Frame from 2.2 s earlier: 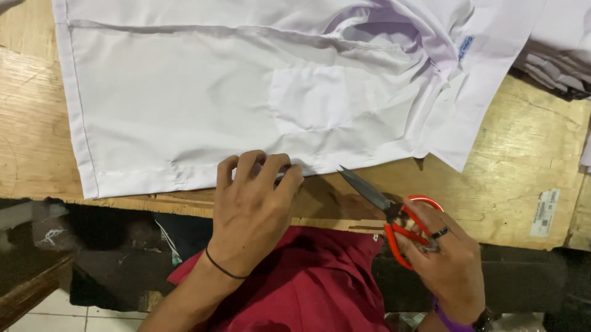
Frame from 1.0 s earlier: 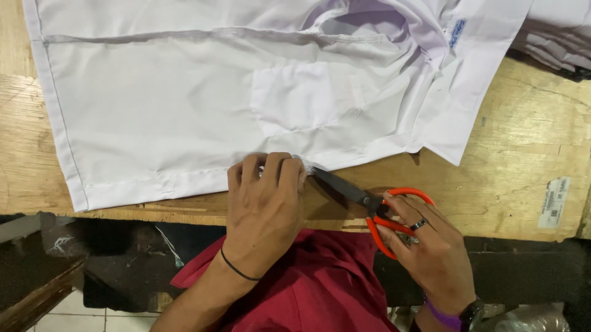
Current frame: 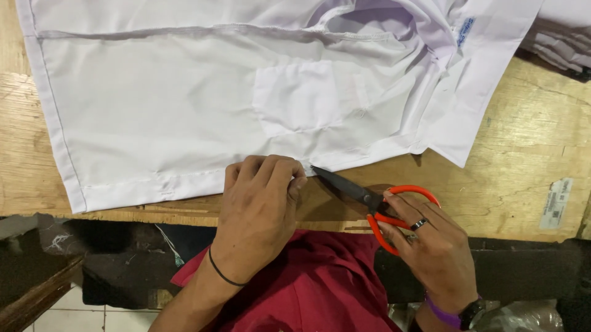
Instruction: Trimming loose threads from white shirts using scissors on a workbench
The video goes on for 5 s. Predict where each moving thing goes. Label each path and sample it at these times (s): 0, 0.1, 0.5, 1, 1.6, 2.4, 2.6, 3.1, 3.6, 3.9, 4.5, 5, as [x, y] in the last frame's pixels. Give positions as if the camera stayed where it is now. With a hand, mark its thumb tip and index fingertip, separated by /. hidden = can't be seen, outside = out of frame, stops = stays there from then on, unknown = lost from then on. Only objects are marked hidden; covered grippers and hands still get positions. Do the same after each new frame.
orange-handled scissors: [373, 200] [373, 200] [371, 195] [367, 194] [363, 190] [358, 189] [363, 194] [327, 200] [316, 199] [327, 208] [392, 208] [411, 214]
left hand: [295, 183]/[299, 180] [298, 182]/[300, 179] [299, 181]/[301, 175] [298, 181]/[301, 177] [291, 182]/[297, 182] [283, 184]/[294, 181] [263, 180]/[272, 184] [245, 188]/[250, 195] [254, 193]/[261, 204] [197, 198]/[209, 205] [233, 199]/[229, 184] [331, 159]/[337, 159]
right hand: [381, 222]/[387, 192] [382, 222]/[387, 192] [379, 215]/[385, 187] [378, 212]/[383, 185] [371, 212]/[378, 183] [367, 205]/[371, 178] [371, 214]/[377, 186] [335, 220]/[341, 189] [327, 219]/[326, 187] [338, 225]/[338, 196] [398, 224]/[404, 200] [415, 237]/[428, 209]

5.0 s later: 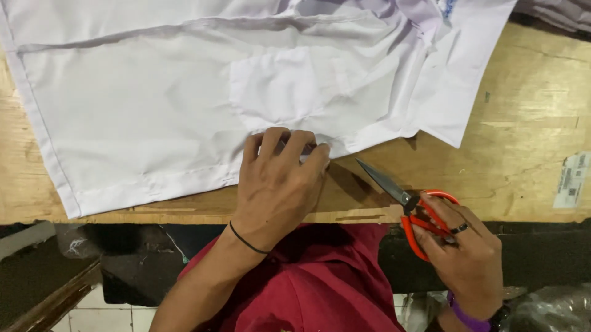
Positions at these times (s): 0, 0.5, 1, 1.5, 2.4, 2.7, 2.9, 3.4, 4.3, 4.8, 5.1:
orange-handled scissors: [410, 202] [416, 197] [414, 196] [414, 193] [413, 189] [411, 187] [411, 186] [411, 184] [410, 183] [406, 187] [386, 194]
left hand: [315, 150]/[321, 150] [343, 153]/[340, 155] [330, 158]/[351, 140] [319, 154]/[335, 154] [324, 154]/[340, 151] [322, 156]/[343, 151] [326, 157]/[344, 151] [330, 155]/[346, 150] [331, 155]/[346, 152] [339, 159]/[345, 158] [311, 167]/[316, 171]
right hand: [415, 226]/[426, 196] [422, 219]/[433, 192] [418, 219]/[434, 191] [418, 216]/[432, 189] [416, 212]/[432, 186] [418, 211]/[429, 182] [416, 210]/[430, 182] [416, 206]/[429, 183] [416, 207]/[428, 179] [414, 212]/[425, 181] [390, 215]/[401, 182]

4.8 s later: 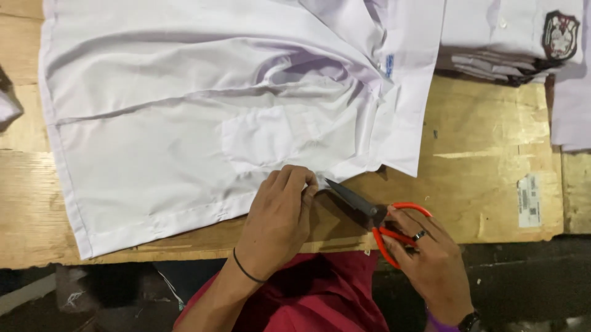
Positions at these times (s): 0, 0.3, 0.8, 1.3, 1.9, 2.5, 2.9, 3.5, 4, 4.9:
orange-handled scissors: [377, 214] [358, 221] [348, 221] [345, 219] [338, 216] [335, 215] [334, 216] [388, 208] [390, 151] [369, 186]
left hand: [309, 190]/[313, 190] [282, 197]/[287, 200] [265, 198]/[272, 205] [265, 198]/[277, 198] [278, 199]/[282, 209] [290, 205]/[293, 214] [287, 204]/[291, 216] [112, 310]/[131, 286] [165, 210]/[144, 176] [141, 191]/[127, 157]
right hand: [388, 237]/[390, 207] [365, 240]/[368, 209] [360, 243]/[359, 210] [357, 241]/[357, 208] [348, 236]/[349, 205] [348, 235]/[346, 203] [349, 235]/[347, 203] [395, 230]/[401, 198] [393, 177]/[403, 141] [373, 212]/[379, 176]

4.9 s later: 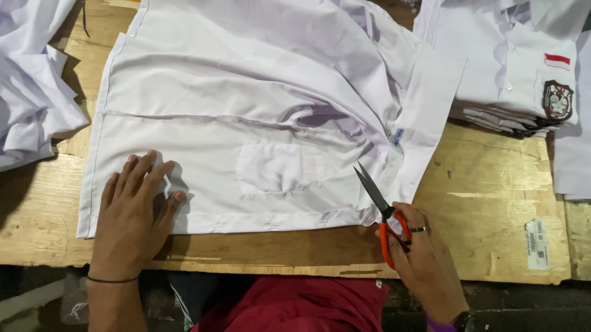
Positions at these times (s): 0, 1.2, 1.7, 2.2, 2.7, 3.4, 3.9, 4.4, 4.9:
orange-handled scissors: [387, 212] [385, 215] [384, 216] [383, 216] [384, 216] [387, 216] [393, 215] [411, 234] [422, 263]
left hand: [180, 198]/[172, 166] [330, 228]/[332, 217] [329, 221]/[325, 221] [323, 211]/[323, 217] [315, 218]/[322, 207] [348, 223]/[349, 218] [343, 227]/[350, 223] [352, 226]/[350, 224] [361, 218]/[358, 217]
right hand: [390, 237]/[397, 204] [386, 238]/[395, 207] [385, 239]/[393, 208] [384, 239]/[392, 209] [389, 241]/[394, 209] [392, 239]/[397, 208] [395, 240]/[403, 208] [414, 257]/[421, 226] [430, 287]/[435, 258]

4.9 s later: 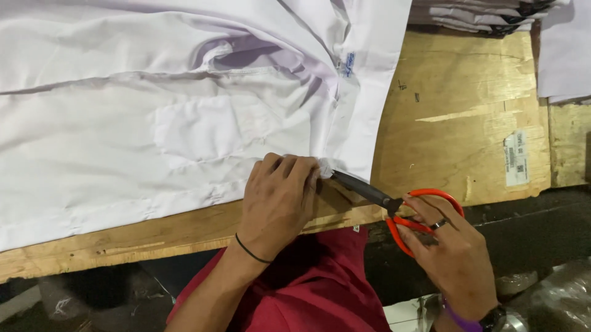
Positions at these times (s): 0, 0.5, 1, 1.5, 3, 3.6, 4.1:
orange-handled scissors: [392, 205] [388, 199] [383, 195] [383, 195] [340, 199] [331, 195] [331, 196]
left hand: [315, 172]/[312, 171] [316, 169]/[314, 172] [322, 169]/[317, 171] [320, 169]/[317, 173] [272, 176]/[277, 178] [277, 180]/[280, 184] [278, 181]/[282, 184]
right hand: [402, 228]/[405, 197] [397, 220]/[402, 193] [394, 216]/[398, 189] [393, 216]/[397, 187] [354, 220]/[353, 187] [344, 214]/[343, 184] [345, 215]/[343, 185]

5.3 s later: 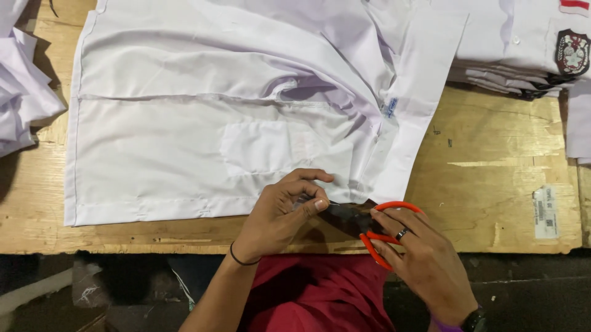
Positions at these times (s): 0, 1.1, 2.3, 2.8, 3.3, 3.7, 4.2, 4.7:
orange-handled scissors: [363, 219] [464, 189] [398, 168] [398, 169] [396, 169] [390, 178] [374, 197] [371, 193]
left hand: [326, 201]/[328, 205] [97, 288]/[104, 254] [297, 148]/[300, 152] [300, 149]/[302, 152] [301, 156]/[298, 159] [297, 156]/[296, 154] [295, 147]/[298, 152] [301, 153]/[303, 153]
right hand: [371, 241]/[374, 211] [451, 212]/[476, 179] [400, 189]/[407, 157] [397, 189]/[406, 159] [396, 188]/[404, 160] [392, 198]/[401, 167] [382, 219]/[390, 186] [382, 215]/[387, 184]

